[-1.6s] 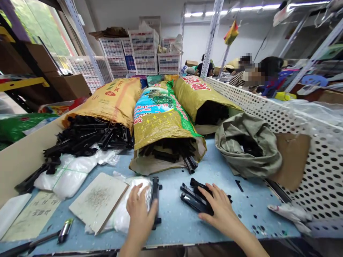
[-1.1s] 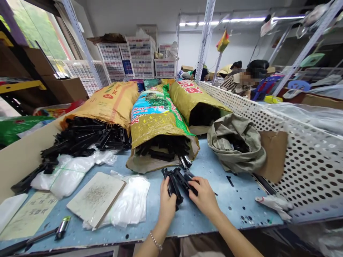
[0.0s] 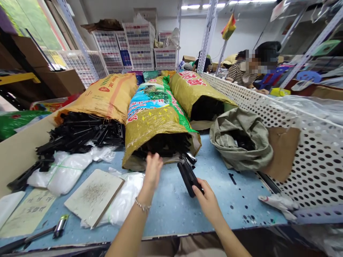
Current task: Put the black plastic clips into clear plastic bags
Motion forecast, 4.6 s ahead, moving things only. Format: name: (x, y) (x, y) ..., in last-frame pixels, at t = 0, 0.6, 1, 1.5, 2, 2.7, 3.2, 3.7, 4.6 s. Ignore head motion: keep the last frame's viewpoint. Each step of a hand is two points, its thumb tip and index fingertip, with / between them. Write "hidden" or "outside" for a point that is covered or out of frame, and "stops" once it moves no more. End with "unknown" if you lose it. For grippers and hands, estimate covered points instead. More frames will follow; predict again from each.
left hand: (162, 159)/(157, 155) (173, 203)/(170, 189) (170, 196)/(173, 199) (172, 188)/(165, 175) (172, 191)/(168, 180) (165, 192)/(161, 180) (176, 195)/(168, 180) (152, 184)/(149, 174) (165, 185)/(158, 179)
right hand: (194, 189)/(191, 182) (181, 193)/(180, 204) (182, 191)/(183, 196) (186, 189)/(181, 190) (183, 198)/(181, 204) (184, 155)/(183, 152) (179, 184)/(177, 183) (167, 189)/(169, 196) (173, 219)/(168, 201)

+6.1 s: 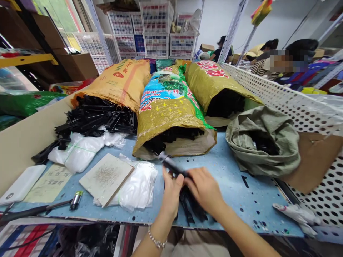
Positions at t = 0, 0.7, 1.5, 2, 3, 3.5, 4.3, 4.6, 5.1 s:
black plastic clip pair: hidden hidden hidden (160, 148) (171, 190) (162, 196) (175, 198) (172, 198) (152, 190)
left hand: (177, 177)/(168, 166) (179, 197)/(165, 176) (184, 190)/(174, 173) (166, 155)/(157, 147) (172, 186)/(163, 166) (168, 178)/(163, 163) (157, 190)/(158, 179) (134, 192)/(136, 195) (133, 190)/(130, 194)
right hand: (188, 182)/(186, 174) (183, 184)/(182, 181) (183, 213)/(177, 188) (263, 141)/(255, 134) (181, 182)/(178, 178) (173, 206)/(175, 210) (177, 224)/(176, 207) (173, 215)/(170, 211) (154, 205)/(151, 203)

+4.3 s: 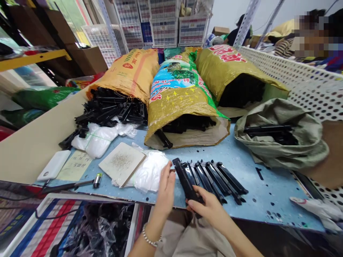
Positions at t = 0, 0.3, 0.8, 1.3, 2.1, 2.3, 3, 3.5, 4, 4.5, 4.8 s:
black plastic clip pair: (186, 183) (183, 183) (165, 174) (161, 165) (158, 186) (156, 182) hidden hidden hidden hidden hidden
black plastic clip pair: (194, 178) (194, 178) (194, 178) (194, 178) (194, 178) (194, 178) (180, 184) (170, 176) (153, 166) (166, 182) (167, 188)
clear plastic bag: hidden (155, 170) (150, 172) (146, 173) (150, 170) (155, 178) hidden hidden hidden hidden hidden
clear plastic bag: hidden hidden hidden hidden hidden hidden hidden (151, 171) (144, 172) (149, 172) (151, 174)
left hand: (169, 174)/(169, 165) (147, 177)/(149, 179) (146, 174)/(144, 178) (135, 178)/(135, 180) (140, 192)/(147, 170) (154, 217)/(164, 190) (136, 201)/(141, 196) (146, 169)/(144, 174) (130, 173)/(136, 172) (143, 200)/(151, 186) (140, 198)/(148, 180)
right hand: (189, 206)/(187, 192) (185, 197)/(182, 194) (167, 187)/(164, 185) (163, 170)/(163, 172) (165, 184)/(156, 196) (160, 192)/(156, 195) (189, 189)/(187, 180) (172, 183)/(169, 180) (155, 174)/(155, 174) (169, 190)/(162, 190) (171, 195)/(163, 193)

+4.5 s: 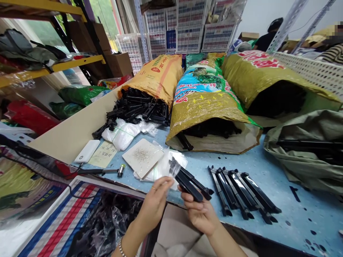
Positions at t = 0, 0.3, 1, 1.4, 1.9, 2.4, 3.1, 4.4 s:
black plastic clip pair: (190, 182) (192, 188) (114, 221) hidden hidden hidden hidden hidden
black plastic clip pair: (222, 190) (222, 190) (222, 190) (209, 193) (186, 174) (181, 166) (193, 182) hidden
black plastic clip pair: (240, 193) (240, 193) (240, 193) (240, 193) (240, 193) (240, 193) (240, 193) (218, 189)
clear plastic bag: (173, 170) (173, 173) (114, 219) hidden hidden hidden hidden hidden
left hand: (165, 195)/(174, 183) (160, 193)/(170, 177) (115, 238)/(122, 233) (169, 175)/(172, 176) (171, 176)/(169, 173) (168, 169)/(164, 171) (161, 173)/(166, 160) (169, 168)/(170, 172)
right hand: (191, 191)/(183, 190) (193, 197)/(184, 193) (228, 194)/(226, 186) (215, 197)/(212, 190) (186, 180)/(182, 181) (180, 172)/(178, 173) (192, 188)/(188, 188) (222, 194)/(218, 189)

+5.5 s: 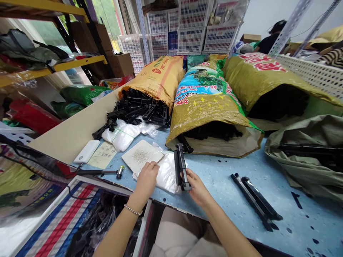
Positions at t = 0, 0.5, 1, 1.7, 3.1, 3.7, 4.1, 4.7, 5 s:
black plastic clip pair: (182, 168) (178, 187) (117, 216) hidden hidden hidden hidden hidden hidden
black plastic clip pair: (257, 200) (257, 200) (252, 193) (202, 186) (183, 174) (184, 178) (182, 191) (180, 188) (117, 227)
clear plastic bag: (167, 173) (175, 180) (114, 211) hidden hidden hidden hidden hidden hidden
clear plastic bag: hidden hidden hidden (174, 174) (171, 178) (169, 176) (172, 171) (181, 181) (122, 219)
left hand: (155, 172)/(162, 170) (173, 203)/(185, 187) (119, 237)/(131, 224) (172, 176)/(165, 179) (168, 177)/(166, 165) (163, 173)/(165, 172) (160, 182)/(168, 165) (186, 220)/(199, 199) (136, 244)/(148, 231)
right hand: (181, 175)/(180, 176) (179, 189)/(177, 196) (248, 200)/(243, 190) (201, 190)/(194, 188) (181, 178)/(177, 177) (182, 183)/(180, 181) (187, 194)/(177, 196) (184, 198)/(183, 197) (183, 217)/(176, 207)

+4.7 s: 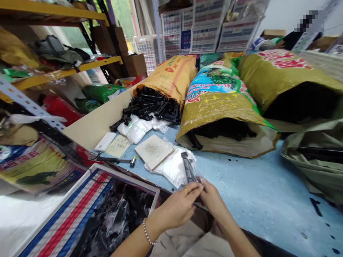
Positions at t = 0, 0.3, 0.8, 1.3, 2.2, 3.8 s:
black plastic clip pair: (190, 175) (135, 202) hidden hidden hidden hidden
black plastic clip: hidden (193, 140) (195, 137) (218, 177) (242, 196) (256, 187)
clear plastic bag: (190, 172) (135, 200) hidden hidden hidden hidden
left hand: (194, 206)/(207, 188) (147, 222)/(157, 213) (161, 193)/(165, 193) (221, 175)/(217, 170) (231, 185)/(228, 172) (214, 167)/(206, 157)
right hand: (192, 189)/(191, 188) (191, 203)/(184, 195) (196, 141)/(197, 141) (226, 172)/(218, 178) (209, 133)/(206, 131) (221, 153)/(224, 150)

